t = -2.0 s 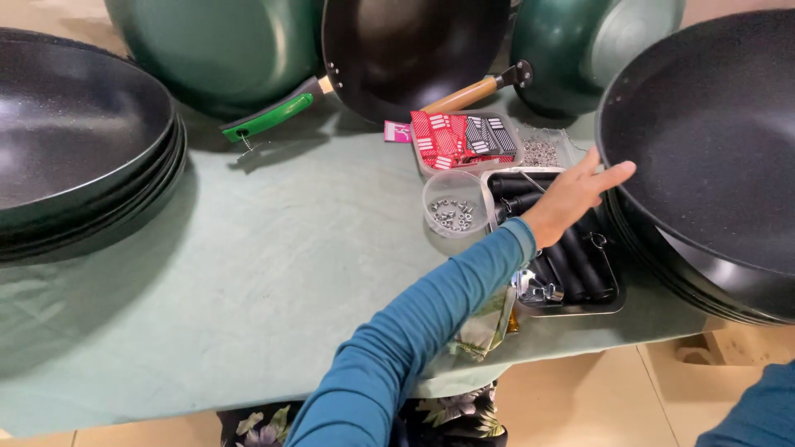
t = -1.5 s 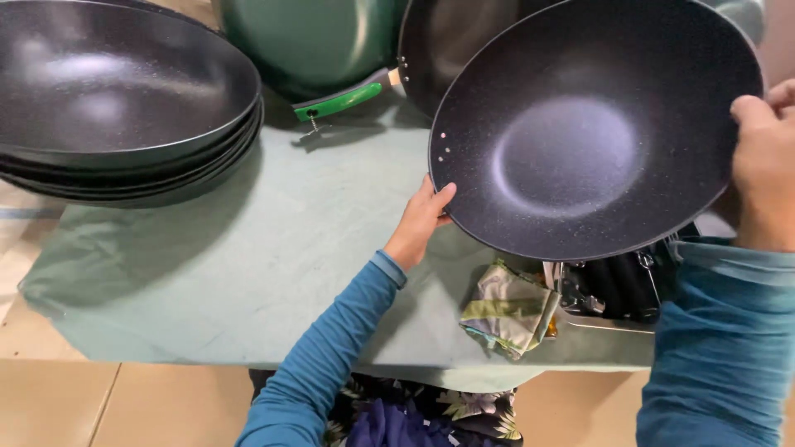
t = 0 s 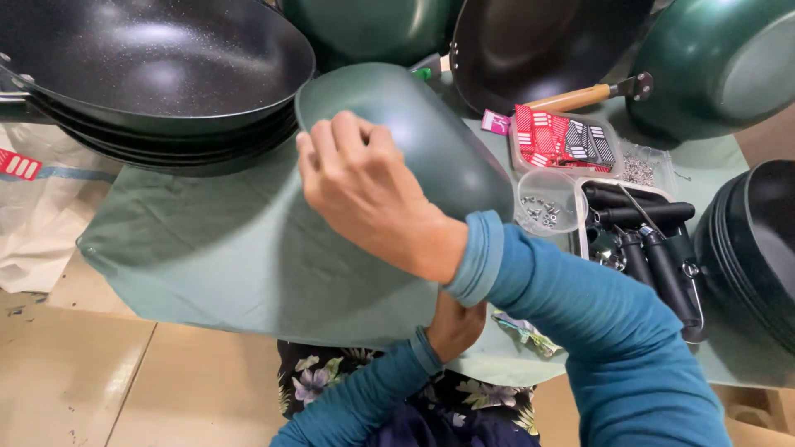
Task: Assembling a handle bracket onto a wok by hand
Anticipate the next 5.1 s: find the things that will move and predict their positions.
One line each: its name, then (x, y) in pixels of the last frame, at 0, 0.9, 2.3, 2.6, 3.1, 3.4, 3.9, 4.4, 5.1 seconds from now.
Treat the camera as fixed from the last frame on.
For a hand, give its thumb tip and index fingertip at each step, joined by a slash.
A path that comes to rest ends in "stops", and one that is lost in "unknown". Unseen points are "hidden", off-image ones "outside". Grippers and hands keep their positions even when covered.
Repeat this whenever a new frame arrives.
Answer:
dark green wok: (416, 155) (379, 227) (417, 201) (414, 188) (412, 188) (414, 185) (421, 189) stops
green patterned cloth: (527, 330) (527, 330) (527, 330) (527, 330) (527, 330) (527, 330) (506, 299) (427, 301) (427, 301)
left hand: (490, 280)/(465, 298) (447, 305)/(452, 287) (323, 216)/(339, 216) (373, 262)/(389, 272) (366, 263)/(381, 276) (366, 259)/(379, 271) (368, 260)/(380, 272) (367, 261)/(377, 274) (369, 270)/(374, 275)
right hand: (322, 145)/(335, 167) (509, 239)/(500, 233) (478, 283)/(471, 277) (458, 272)/(453, 269) (456, 293)/(454, 274) (505, 328)/(509, 294) (500, 326)/(476, 311) (423, 306)/(405, 314) (439, 317)/(416, 300)

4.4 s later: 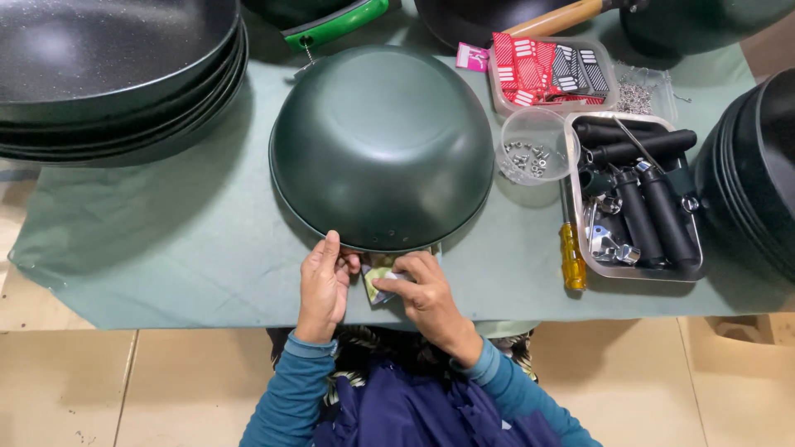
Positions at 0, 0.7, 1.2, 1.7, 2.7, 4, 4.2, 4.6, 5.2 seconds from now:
dark green wok: (381, 148) (381, 150) (381, 136) (378, 123) (382, 134) (384, 155) stops
green patterned cloth: (397, 276) (398, 275) (402, 267) (425, 256) (395, 257) (398, 270) stops
left hand: (334, 234)/(347, 247) (338, 243)/(345, 247) (335, 223)/(340, 227) (328, 203)/(334, 206) (337, 222)/(342, 225) (395, 274)/(398, 246) (475, 265)/(487, 235) (602, 250)/(609, 239) (591, 245)/(593, 234)
right hand: (398, 277)/(379, 288) (418, 285)/(389, 273) (399, 290)/(386, 261) (435, 251)/(447, 234) (406, 255)/(402, 241) (448, 269)/(441, 256) (531, 256)/(525, 243) (622, 223)/(624, 203) (599, 230)/(604, 208)

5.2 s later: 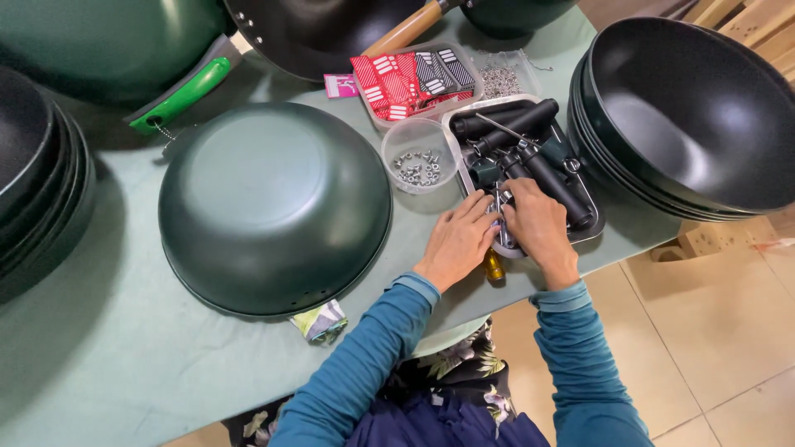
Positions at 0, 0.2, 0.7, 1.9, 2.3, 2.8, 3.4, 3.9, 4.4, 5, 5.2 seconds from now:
chrome handle bracket: (504, 199) (510, 201) (545, 183) (284, 176) (287, 178) (279, 177) stops
left hand: (498, 229)/(499, 217) (496, 229)/(499, 216) (489, 237)/(494, 219) (247, 182)/(253, 164) (248, 186)/(257, 168) (408, 161)/(416, 152) (407, 152)/(407, 159) (406, 153)/(406, 160) (407, 143)/(409, 145) (405, 138)/(414, 121) (406, 137)/(417, 120)
right hand: (507, 210)/(505, 188) (512, 209)/(511, 187) (568, 187)/(569, 164) (292, 200)/(282, 171) (344, 166)/(334, 149) (428, 161)/(417, 148) (417, 177)/(418, 176) (422, 173)/(420, 178) (428, 149)/(418, 145) (436, 137)/(428, 121) (434, 136)/(427, 120)

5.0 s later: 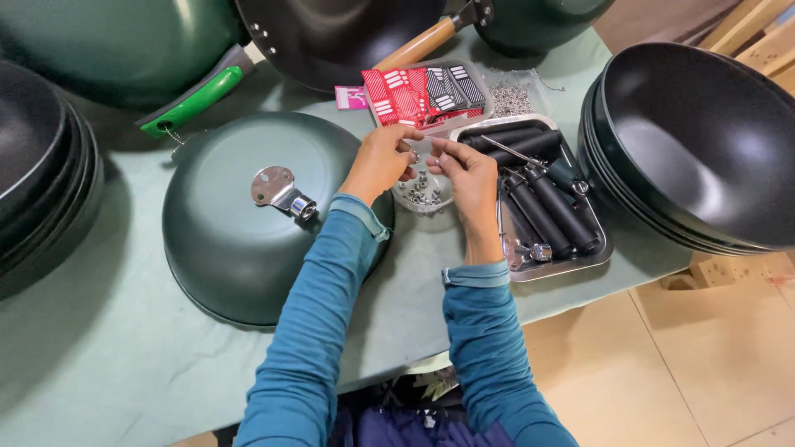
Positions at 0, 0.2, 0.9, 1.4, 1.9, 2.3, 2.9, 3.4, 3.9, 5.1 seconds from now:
small metal screws: (419, 158) (418, 157) (405, 151) hidden hidden hidden hidden (407, 144) (358, 175) hidden
left hand: (411, 156)/(421, 139) (413, 155)/(424, 138) (409, 154)/(421, 133) (403, 156)/(414, 141) (400, 151)/(411, 143) (399, 151)/(411, 143) (400, 151)/(413, 143) (402, 146)/(413, 127) (355, 180)/(356, 146) (245, 351)/(255, 324)
right hand: (443, 156)/(435, 140) (441, 156)/(434, 139) (412, 159)/(410, 143) (424, 170)/(425, 166) (421, 173)/(422, 174) (432, 165)/(424, 178) (437, 167)/(427, 178) (427, 142)/(414, 131) (364, 168)/(358, 156) (301, 220)/(299, 188)

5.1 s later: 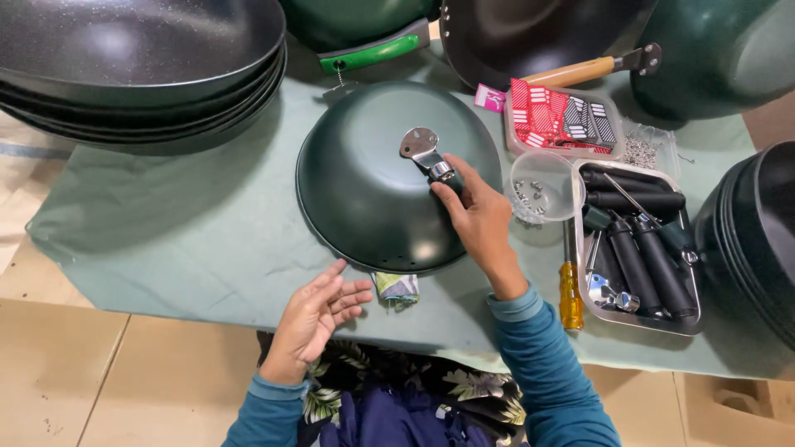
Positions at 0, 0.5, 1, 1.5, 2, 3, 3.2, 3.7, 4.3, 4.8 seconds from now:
chrome handle bracket: (426, 154) (436, 158) (450, 161) (442, 183) (421, 269) (408, 273) (408, 274) (406, 273) (423, 266) (421, 266)
left hand: (339, 281)/(346, 263) (361, 273)/(353, 251) (386, 262)/(386, 249) (392, 255)/(397, 250) (392, 256)/(401, 258) (401, 259)/(397, 254) (402, 258)/(397, 256) (402, 255)/(396, 258) (418, 247)/(417, 244) (415, 246)/(410, 239)
right hand: (436, 186)/(447, 158) (450, 187)/(455, 174) (461, 197)/(471, 183) (453, 219)/(463, 208) (429, 310)/(435, 295) (409, 311)/(414, 298) (410, 310)/(413, 297) (408, 308)/(412, 293) (427, 304)/(429, 290) (427, 305)/(428, 289)

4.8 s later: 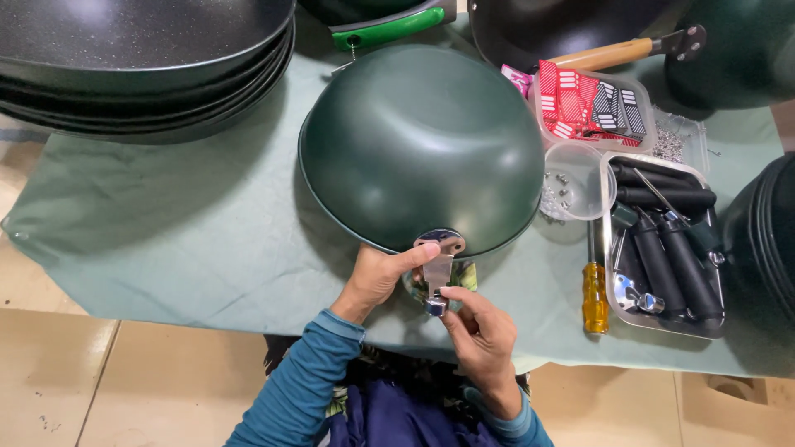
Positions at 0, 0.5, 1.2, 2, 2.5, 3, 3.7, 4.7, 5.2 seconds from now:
chrome handle bracket: (439, 266) (434, 264) (433, 265) (436, 262) (435, 262) (434, 263) (421, 259) stops
left hand: (436, 247)/(429, 238) (434, 247)/(427, 232) (434, 244)/(427, 231) (432, 242)/(422, 240) (434, 244)/(426, 234) (434, 244)/(426, 233) (425, 236)/(413, 224) stops
right hand: (446, 308)/(448, 292) (517, 280)/(513, 239) (519, 258)/(500, 247) (450, 306)/(434, 285) (472, 271)/(464, 252) (449, 255)/(451, 247) (426, 222)/(417, 221) stops

